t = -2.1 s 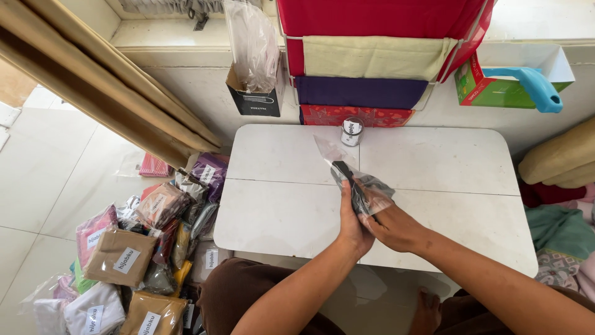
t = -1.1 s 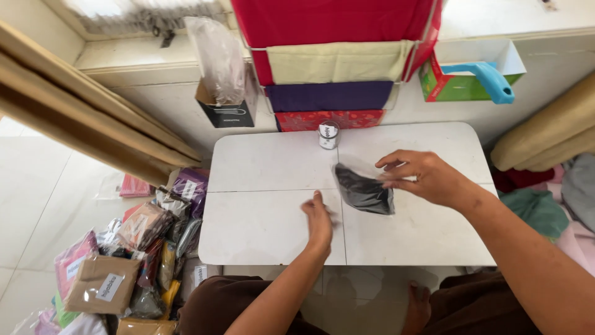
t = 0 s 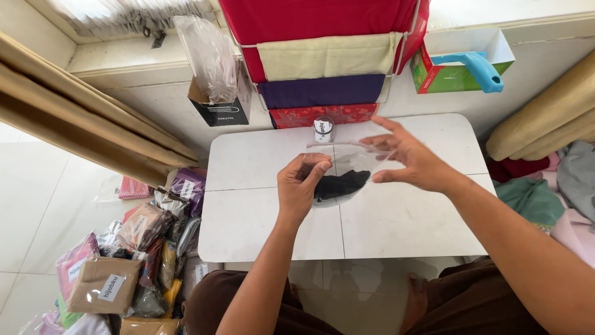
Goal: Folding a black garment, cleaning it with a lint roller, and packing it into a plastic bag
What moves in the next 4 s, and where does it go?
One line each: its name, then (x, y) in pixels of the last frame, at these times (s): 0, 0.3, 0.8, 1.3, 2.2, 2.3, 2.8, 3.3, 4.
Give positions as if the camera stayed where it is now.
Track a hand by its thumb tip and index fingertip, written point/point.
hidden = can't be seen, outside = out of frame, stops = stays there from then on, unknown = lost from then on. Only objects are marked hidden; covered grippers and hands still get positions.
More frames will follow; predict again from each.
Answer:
black garment in clear plastic bag: (338, 182) (305, 157) (285, 200) (295, 197) (297, 203) (296, 194) (296, 199) (303, 192) (305, 199)
left hand: (328, 163)/(328, 162) (290, 152)/(286, 154) (308, 200)/(322, 192) (311, 188)/(293, 164) (286, 197)/(283, 187) (284, 196)/(281, 186) (327, 265)/(329, 253) (314, 201)/(299, 176) (314, 211)/(305, 182)
right hand: (373, 183)/(373, 116) (380, 170)/(374, 146) (393, 181)/(393, 161) (391, 186)/(389, 166) (391, 182)/(388, 162) (393, 182)/(389, 162) (390, 184)/(389, 162) (339, 147)/(339, 136) (384, 111)/(387, 109)

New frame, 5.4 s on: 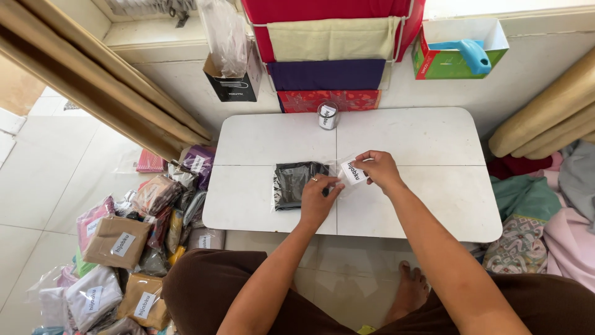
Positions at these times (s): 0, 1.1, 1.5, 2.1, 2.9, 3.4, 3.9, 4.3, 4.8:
white hijabku label card: (353, 171) (360, 176) (361, 180) (341, 185) (315, 191) (311, 188) (320, 192) (315, 189) (312, 191)
left hand: (345, 186)/(340, 182) (345, 184)/(337, 184) (349, 182)/(344, 177) (352, 190)/(353, 188) (355, 199)/(354, 196) (358, 204)/(357, 201) stops
right hand: (356, 164)/(358, 162) (358, 171)/(363, 170) (354, 175)/(357, 174) (346, 182)/(345, 182) (338, 186)/(331, 183) (330, 187)/(321, 183) (332, 190)/(325, 184) (325, 200)/(325, 185) (326, 204)/(321, 198)

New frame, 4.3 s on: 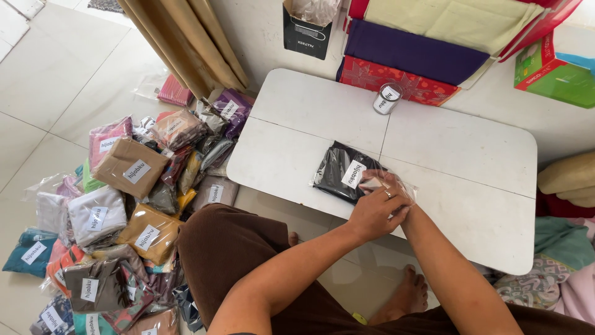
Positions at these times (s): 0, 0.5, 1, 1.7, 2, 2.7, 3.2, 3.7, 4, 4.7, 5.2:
black garment in clear plastic bag: (351, 173) (349, 175) (364, 183) (363, 184) (361, 185) (400, 149) (413, 179) (401, 160) (401, 163) (398, 167) (399, 170)
white hijabku label card: (354, 174) (352, 176) (360, 179) (360, 180) (358, 181) (380, 186) (403, 191) (389, 172) (392, 175) (390, 177) (392, 181)
left hand: (409, 207)/(407, 204) (411, 210)/(412, 206) (357, 161)/(356, 148) (342, 148)/(337, 150) (365, 154)/(353, 147) (380, 146)/(380, 136) (389, 153)/(392, 145) (383, 143)/(388, 137) (382, 142)/(385, 137) (380, 148)/(382, 147) (377, 149)/(382, 145)
right hand: (362, 189)/(366, 173) (364, 194)/(360, 185) (387, 193)/(374, 176) (430, 171)/(433, 155) (435, 158)/(422, 196) (465, 147)/(478, 127) (473, 156)/(491, 136) (438, 172)/(443, 158) (448, 162)/(452, 154) (437, 159)/(434, 163) (431, 161)/(429, 155)

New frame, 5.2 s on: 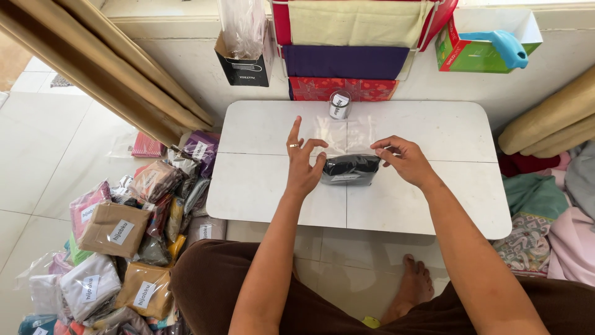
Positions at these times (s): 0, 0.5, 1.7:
white hijabku label card: (346, 178) (349, 173) (354, 169)
left hand: (323, 153)/(326, 149) (340, 172)/(332, 160) (348, 170)/(327, 145)
right hand: (376, 153)/(374, 147) (364, 175)/(367, 158) (372, 161)/(396, 144)

